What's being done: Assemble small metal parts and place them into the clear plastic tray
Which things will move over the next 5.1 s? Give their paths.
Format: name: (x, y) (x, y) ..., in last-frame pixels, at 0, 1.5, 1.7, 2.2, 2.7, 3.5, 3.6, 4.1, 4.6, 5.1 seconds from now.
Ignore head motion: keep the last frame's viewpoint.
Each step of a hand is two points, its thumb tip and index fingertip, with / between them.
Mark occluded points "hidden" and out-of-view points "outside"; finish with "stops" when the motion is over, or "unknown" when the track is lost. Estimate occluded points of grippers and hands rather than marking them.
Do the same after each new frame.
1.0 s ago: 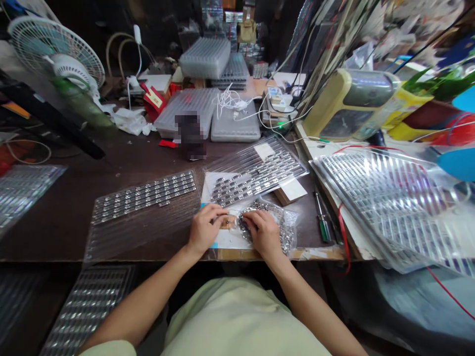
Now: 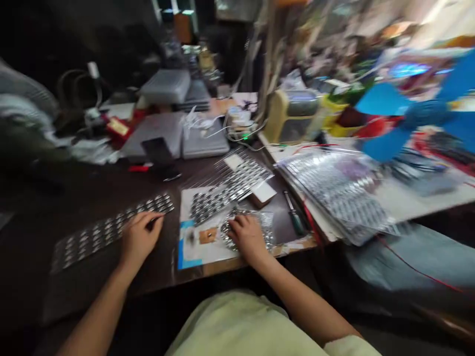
small silver metal clasp: hidden (204, 239) (204, 239) (199, 233) (203, 233) (211, 235) (181, 223) (171, 210) hidden hidden
small silver metal clasp: hidden hidden hidden hidden hidden hidden hidden hidden (179, 203) (201, 237)
left hand: (168, 212)/(170, 210) (206, 239)/(207, 234) (206, 238)/(209, 234) (197, 233)/(198, 229) (205, 232)/(206, 229) (208, 233)/(211, 230) (182, 223)/(184, 220) (171, 211)/(173, 211) (179, 207)/(182, 202) (202, 238)/(204, 235)
right hand: (227, 233)/(228, 225) (225, 227)/(222, 226) (224, 228)/(222, 229) (205, 236)/(204, 232) (218, 229)/(219, 232) (218, 231)/(214, 232) (211, 235)/(211, 237) (202, 238)/(202, 238) (224, 234)/(226, 235) (228, 233)/(226, 235)

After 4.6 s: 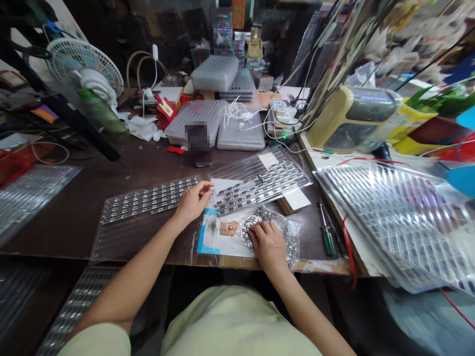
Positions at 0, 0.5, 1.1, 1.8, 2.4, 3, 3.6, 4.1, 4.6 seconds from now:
small silver metal clasp: (212, 188) (226, 226) (228, 229) (222, 221) (237, 228) (236, 227) (203, 196) hidden hidden
small silver metal clasp: hidden hidden hidden hidden hidden hidden hidden (214, 197) (228, 227)
left hand: (210, 192)/(214, 188) (227, 227)/(229, 225) (230, 229)/(232, 226) (224, 222)/(225, 220) (239, 228)/(240, 226) (234, 224)/(237, 221) (202, 198)/(204, 197) (213, 200)/(217, 195) (229, 228)/(231, 225)
right hand: (249, 230)/(250, 231) (253, 230)/(251, 232) (242, 226)/(243, 227) (246, 230)/(245, 224) (253, 230)/(253, 223) (258, 224)/(251, 219) (226, 227)/(226, 227) (253, 233)/(254, 224) (257, 225)/(252, 222)

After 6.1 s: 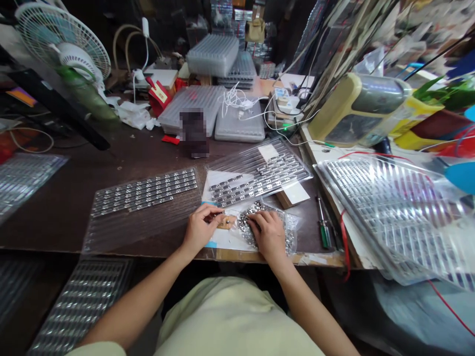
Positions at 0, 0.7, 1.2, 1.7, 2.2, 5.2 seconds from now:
green-handled screwdriver: (324, 227) (324, 227) (324, 227) (326, 215) (267, 248) hidden
small silver metal clasp: (221, 215) (234, 222) (235, 223) (226, 205) (235, 216) hidden
left hand: (223, 214)/(224, 212) (235, 222)/(238, 220) (236, 222)/(239, 221) (225, 207)/(226, 204) (239, 213)/(237, 209) unknown
right hand: (249, 219)/(247, 217) (255, 219)/(250, 217) (246, 220)/(246, 220) (321, 218)/(318, 210) (261, 250)/(254, 240) unknown

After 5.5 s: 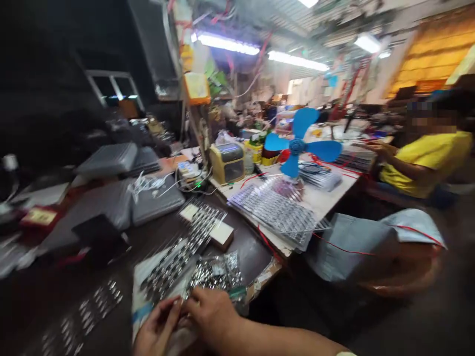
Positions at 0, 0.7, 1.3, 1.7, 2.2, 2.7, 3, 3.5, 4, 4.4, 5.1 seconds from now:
green-handled screwdriver: (235, 295) (229, 238) (241, 243) stops
small silver metal clasp: (182, 302) (112, 310) outside hidden hidden hidden hidden hidden hidden hidden hidden
small silver metal clasp: hidden hidden hidden (136, 283) (156, 328) (151, 328) (163, 315) (165, 315) (154, 312) (173, 307) (117, 307)
left hand: (185, 303)/(184, 297) (119, 309)/(118, 301) (63, 353)/(65, 352) (138, 281)/(139, 282) (145, 341)/(153, 330) (151, 331)/(154, 324) (162, 317)/(166, 309) (162, 316)/(166, 311) (153, 314)/(157, 308) (175, 308)/(177, 300) (119, 310)/(122, 305)
right hand: (177, 321)/(187, 307) (226, 243)/(223, 237) (185, 302)/(180, 291) (193, 291)/(191, 293) (164, 315)/(167, 312) (187, 297)/(186, 289) (190, 290)/(190, 291) (180, 298)/(181, 298) (178, 298)/(177, 291) (188, 293)/(190, 292) (185, 293)/(182, 295)

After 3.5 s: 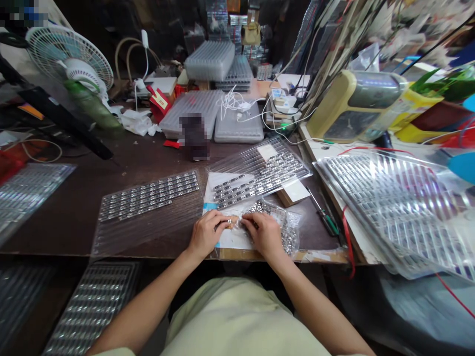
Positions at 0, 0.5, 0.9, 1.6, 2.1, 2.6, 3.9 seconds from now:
small silver metal clasp: (229, 222) (223, 215) (236, 221) (201, 195) hidden hidden hidden
small silver metal clasp: hidden hidden hidden hidden (212, 189) (221, 220) (228, 221)
left hand: (227, 221)/(230, 220) (222, 216)/(225, 214) (238, 223)/(240, 219) (202, 198)/(203, 195) (212, 188)/(213, 189) (217, 220)/(220, 219) (229, 222)/(232, 220)

